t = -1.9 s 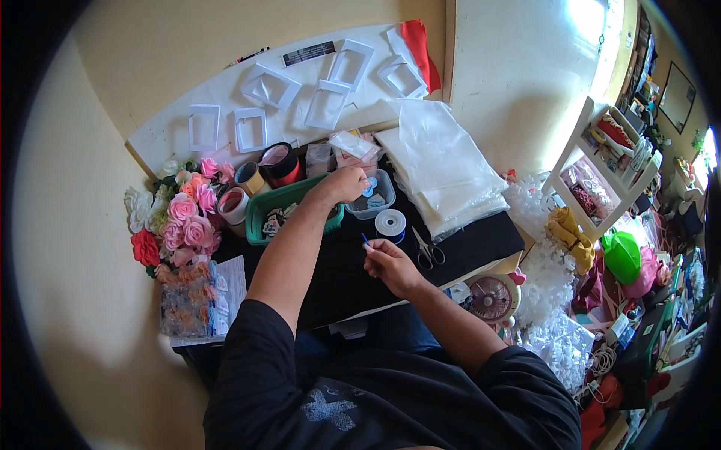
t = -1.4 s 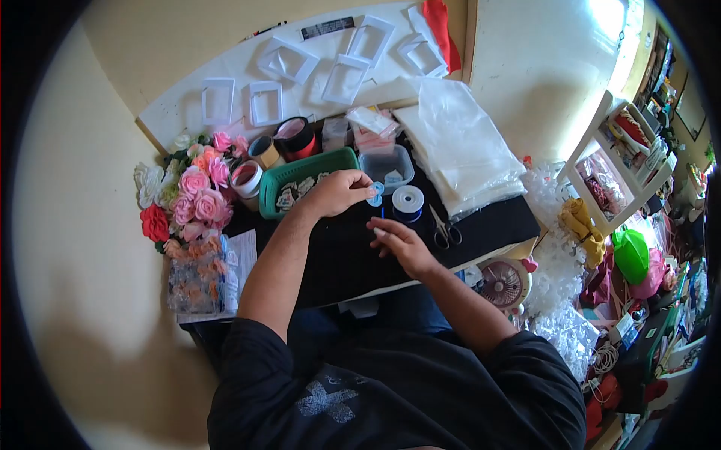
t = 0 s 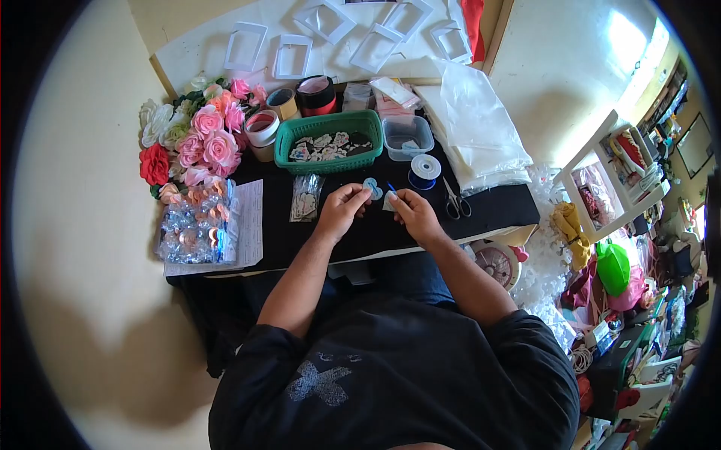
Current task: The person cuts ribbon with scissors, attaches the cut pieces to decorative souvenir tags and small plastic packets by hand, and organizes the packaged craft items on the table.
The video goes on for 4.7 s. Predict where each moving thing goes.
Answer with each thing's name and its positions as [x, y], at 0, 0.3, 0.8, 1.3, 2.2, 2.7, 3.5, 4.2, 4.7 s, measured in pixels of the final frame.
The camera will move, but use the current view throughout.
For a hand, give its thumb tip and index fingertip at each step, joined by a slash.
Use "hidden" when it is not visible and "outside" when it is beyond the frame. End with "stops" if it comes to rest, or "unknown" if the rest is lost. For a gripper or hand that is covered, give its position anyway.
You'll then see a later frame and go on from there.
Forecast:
light blue heart tag: [372, 188] [367, 189] [369, 193] [373, 199] [368, 198] [368, 196] [370, 195] [357, 185] [356, 185]
light blue heart tag: [389, 202] [408, 136] hidden hidden hidden hidden hidden hidden hidden
short blue ribbon piece: [392, 189] [414, 128] [385, 167] [382, 182] [382, 182] [381, 182] [384, 179] [378, 173] [368, 188]
left hand: [366, 191]/[370, 195] [364, 190]/[367, 186] [366, 193]/[369, 193] [369, 195]/[374, 196] [371, 200]/[374, 194] [371, 197]/[373, 188] [369, 193]/[372, 186] [356, 184]/[356, 181] [357, 185]/[356, 181]
right hand: [390, 198]/[388, 203] [407, 133]/[412, 132] [381, 183]/[381, 180] [383, 196]/[380, 194] [381, 202]/[385, 198] [380, 196]/[378, 195] [387, 186]/[385, 192] [381, 193]/[377, 176] [378, 198]/[374, 191]

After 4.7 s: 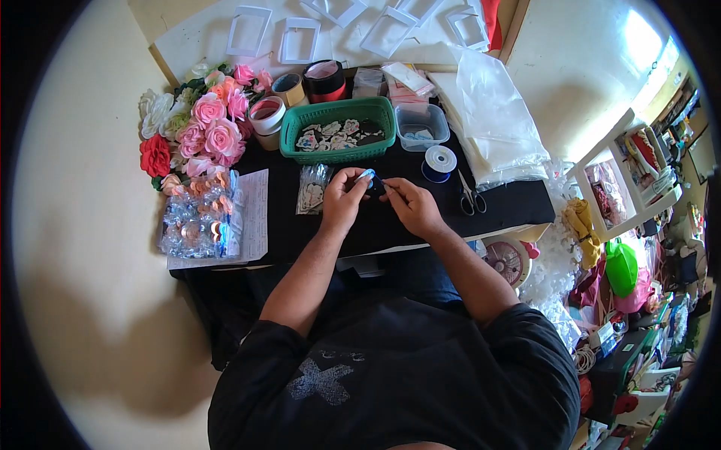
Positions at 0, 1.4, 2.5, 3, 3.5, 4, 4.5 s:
light blue heart tag: [366, 177] [371, 187] [389, 193] [385, 200] [393, 192] stops
short blue ribbon piece: [380, 181] [382, 186] [395, 170] [383, 175] [386, 183] [377, 178] [374, 183]
left hand: [368, 177]/[367, 173] [374, 189]/[375, 184] [386, 197]/[386, 181] [378, 189]/[378, 182] [378, 189]/[377, 183] [339, 239]/[331, 231] [220, 277]/[244, 271]
right hand: [390, 192]/[386, 184] [389, 194]/[392, 188] [388, 189]/[392, 186] [386, 196]/[387, 191] [388, 187]/[391, 185] [387, 187]/[393, 188] [410, 182]/[413, 181]

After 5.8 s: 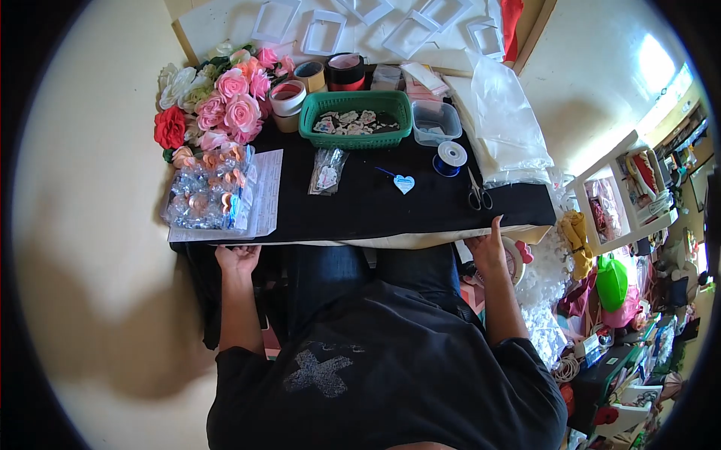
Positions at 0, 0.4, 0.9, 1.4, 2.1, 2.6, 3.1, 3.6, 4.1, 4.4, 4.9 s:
light blue heart tag: [404, 183] [404, 183] [404, 183] [404, 183] [385, 187] [381, 181] [384, 173] [390, 173] stops
short blue ribbon piece: [386, 171] [386, 171] [386, 171] [386, 171] [371, 167] [366, 167] [365, 167] [366, 166] [363, 168] [368, 169] [362, 166]
small clear souvenir packet: [327, 173] [327, 173] [327, 173] [327, 173] [353, 164] [365, 178] stops
left hand: [221, 236]/[240, 229] [221, 235]/[240, 227] [220, 234]/[238, 226] [284, 247]/[276, 244] [355, 171]/[346, 160] [366, 172]/[364, 168] [361, 172]/[367, 171] [361, 170]/[363, 167] [365, 172]/[368, 168] stops
right hand: [501, 218]/[475, 216] [501, 218]/[474, 217] [497, 218]/[472, 217] [465, 221]/[472, 226] [377, 178]/[381, 175] [378, 174]/[379, 168] [379, 172]/[379, 169] [380, 172]/[379, 170] stops

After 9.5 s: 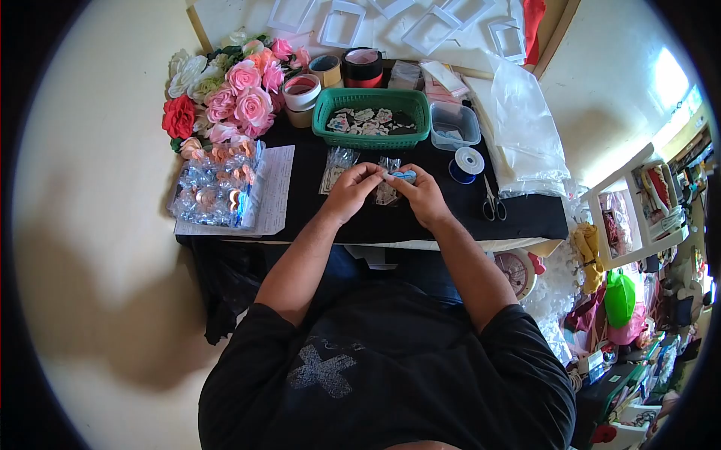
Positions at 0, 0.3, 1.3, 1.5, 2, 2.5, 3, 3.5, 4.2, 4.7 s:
light blue heart tag: [404, 175] [404, 174] [408, 178] [407, 177] [408, 175] [339, 164] [232, 164] [237, 167] [243, 171] [245, 174]
small clear souvenir packet: [388, 187] [389, 186] [389, 189] [386, 187] [387, 188] [325, 181] [236, 177] [244, 178] [243, 186] [245, 193]
left hand: [380, 173]/[383, 173] [379, 173]/[383, 174] [382, 178]/[384, 179] [379, 177]/[383, 177] [382, 179]/[383, 180] [325, 184]/[318, 179] [228, 178]/[221, 184] [240, 188]/[231, 187] [240, 185]/[233, 172] [242, 187]/[236, 175]
right hand: [390, 177]/[392, 175] [391, 175]/[393, 175] [397, 171]/[396, 172] [390, 178]/[393, 176] [394, 178]/[395, 176] [416, 167]/[397, 176] [402, 177]/[395, 191] [401, 177]/[394, 192] [391, 184]/[387, 194] [388, 184]/[386, 194]

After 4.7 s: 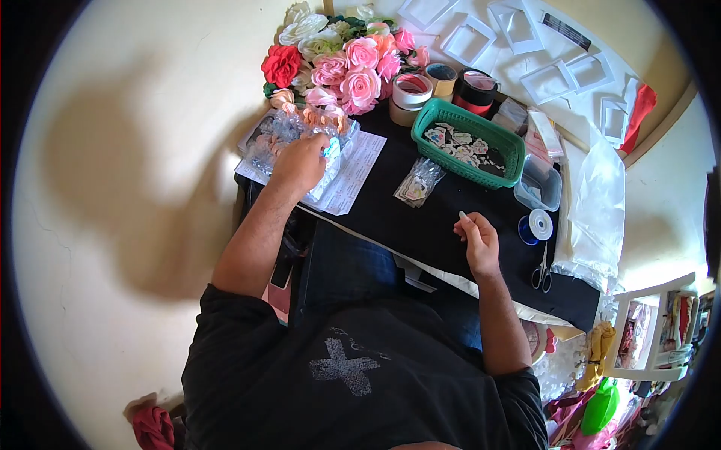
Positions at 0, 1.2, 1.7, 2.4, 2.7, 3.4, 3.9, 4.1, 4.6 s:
small clear souvenir packet: [327, 166] [327, 172] [342, 163] stops
black-handled scissors: [542, 271] [542, 271] [542, 271] [542, 271] [542, 271] [542, 271] [545, 278] [539, 287] [503, 258]
left hand: [324, 159]/[323, 145] [321, 159]/[326, 152] [327, 160]/[321, 144] [389, 195]/[388, 187] [468, 263]/[468, 256] [503, 259]/[501, 253] [482, 227]/[480, 229] stops
right hand: [463, 217]/[457, 225] [467, 215]/[460, 222] [465, 215]/[457, 222] [523, 253]/[531, 254] [531, 262]/[542, 258] [520, 266]/[517, 258] [539, 289]/[551, 283] [537, 296]/[547, 288] [509, 257]/[492, 257]

